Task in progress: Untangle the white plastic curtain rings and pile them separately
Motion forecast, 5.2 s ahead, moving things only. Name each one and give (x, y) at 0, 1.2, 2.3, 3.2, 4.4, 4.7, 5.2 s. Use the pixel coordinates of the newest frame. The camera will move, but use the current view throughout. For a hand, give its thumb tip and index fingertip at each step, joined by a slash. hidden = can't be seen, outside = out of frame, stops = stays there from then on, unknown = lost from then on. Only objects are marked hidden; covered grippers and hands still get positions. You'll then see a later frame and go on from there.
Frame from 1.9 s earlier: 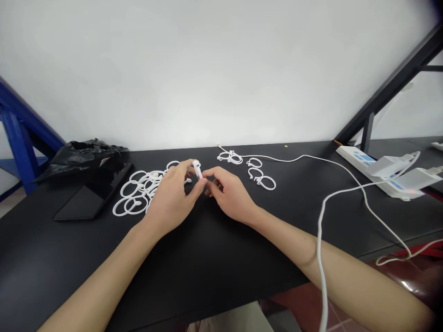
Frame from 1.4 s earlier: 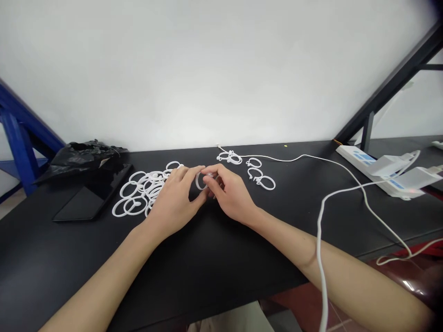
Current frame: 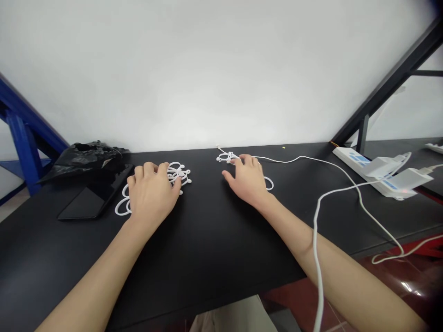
left hand: (179, 176)/(169, 166) (195, 185)/(195, 181) (205, 184)/(202, 175) (212, 189)/(206, 186) (202, 186)/(204, 175) (206, 187)/(204, 174) (195, 182)/(200, 182)
right hand: (226, 171)/(233, 161) (231, 173)/(230, 172) (206, 177)/(203, 177) (209, 176)/(205, 182) (214, 176)/(215, 181) (209, 178)/(210, 183) (211, 176)/(211, 182)

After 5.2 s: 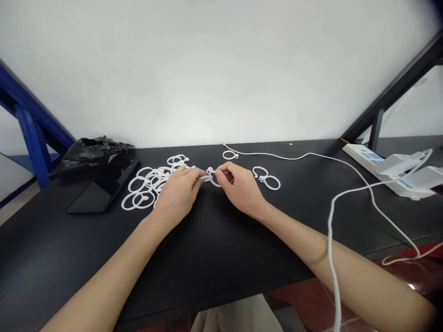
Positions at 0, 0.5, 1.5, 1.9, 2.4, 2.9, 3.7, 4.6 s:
white plastic curtain ring: (206, 176) (191, 175) (209, 164) (210, 167) (210, 175) (209, 176) hidden hidden
white plastic curtain ring: (217, 179) (218, 182) (222, 190) (222, 190) (222, 190) (222, 190) (224, 178) (207, 178)
left hand: (202, 178)/(206, 178) (186, 168)/(193, 169) (205, 175)/(205, 161) (211, 178)/(207, 156) (211, 183)/(212, 166) (214, 181)/(212, 167) (214, 184)/(210, 167) (212, 185)/(209, 173)
right hand: (218, 172)/(217, 178) (220, 171)/(217, 178) (219, 167)/(216, 167) (215, 174)/(210, 155) (214, 172)/(210, 173) (214, 170)/(211, 168) (218, 169)/(215, 170) (219, 172)/(210, 168)

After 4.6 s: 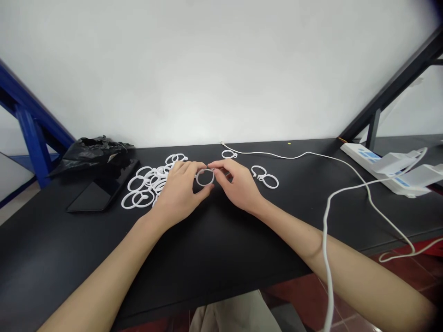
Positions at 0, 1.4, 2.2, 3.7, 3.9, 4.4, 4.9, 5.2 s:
white plastic curtain ring: (228, 154) (228, 154) (228, 154) (202, 180) (204, 178) (206, 180) hidden hidden
white plastic curtain ring: (258, 172) (258, 172) (258, 172) (258, 172) (258, 172) (258, 172) (233, 177) (216, 181)
left hand: (210, 184)/(207, 172) (209, 185)/(207, 172) (186, 174)/(183, 160) (205, 183)/(203, 171) (208, 184)/(207, 169) (211, 186)/(210, 173) (180, 171)/(169, 158) (194, 177)/(196, 163)
right hand: (217, 171)/(208, 167) (215, 172)/(206, 171) (229, 167)/(232, 155) (208, 179)/(203, 173) (205, 177)/(207, 175) (206, 176)/(209, 180) (234, 169)/(243, 164) (217, 183)/(207, 181)

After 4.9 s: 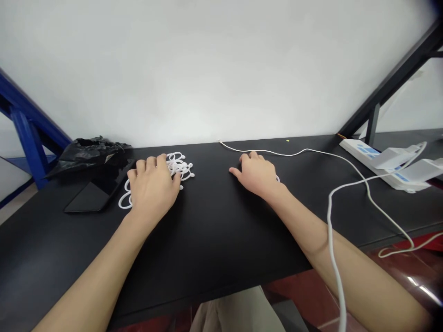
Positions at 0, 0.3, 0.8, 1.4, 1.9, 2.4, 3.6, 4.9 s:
white plastic curtain ring: (231, 175) (213, 179) (204, 181) (202, 183) (201, 182) (199, 180) (199, 177) hidden
white plastic curtain ring: (276, 178) (276, 178) (276, 178) (276, 178) (276, 178) (276, 178) (276, 178) (208, 179)
left hand: (177, 170)/(167, 157) (192, 176)/(193, 161) (199, 188)/(204, 179) (199, 187)/(200, 186) (200, 186)/(200, 182) (197, 185)/(199, 180) (209, 181)/(203, 171) (197, 179)/(203, 167)
right hand: (233, 167)/(242, 161) (215, 181)/(205, 180) (212, 186)/(195, 182) (209, 188)/(193, 185) (208, 189)/(192, 183) (206, 190)/(192, 180) (211, 170)/(201, 175) (218, 185)/(208, 187)

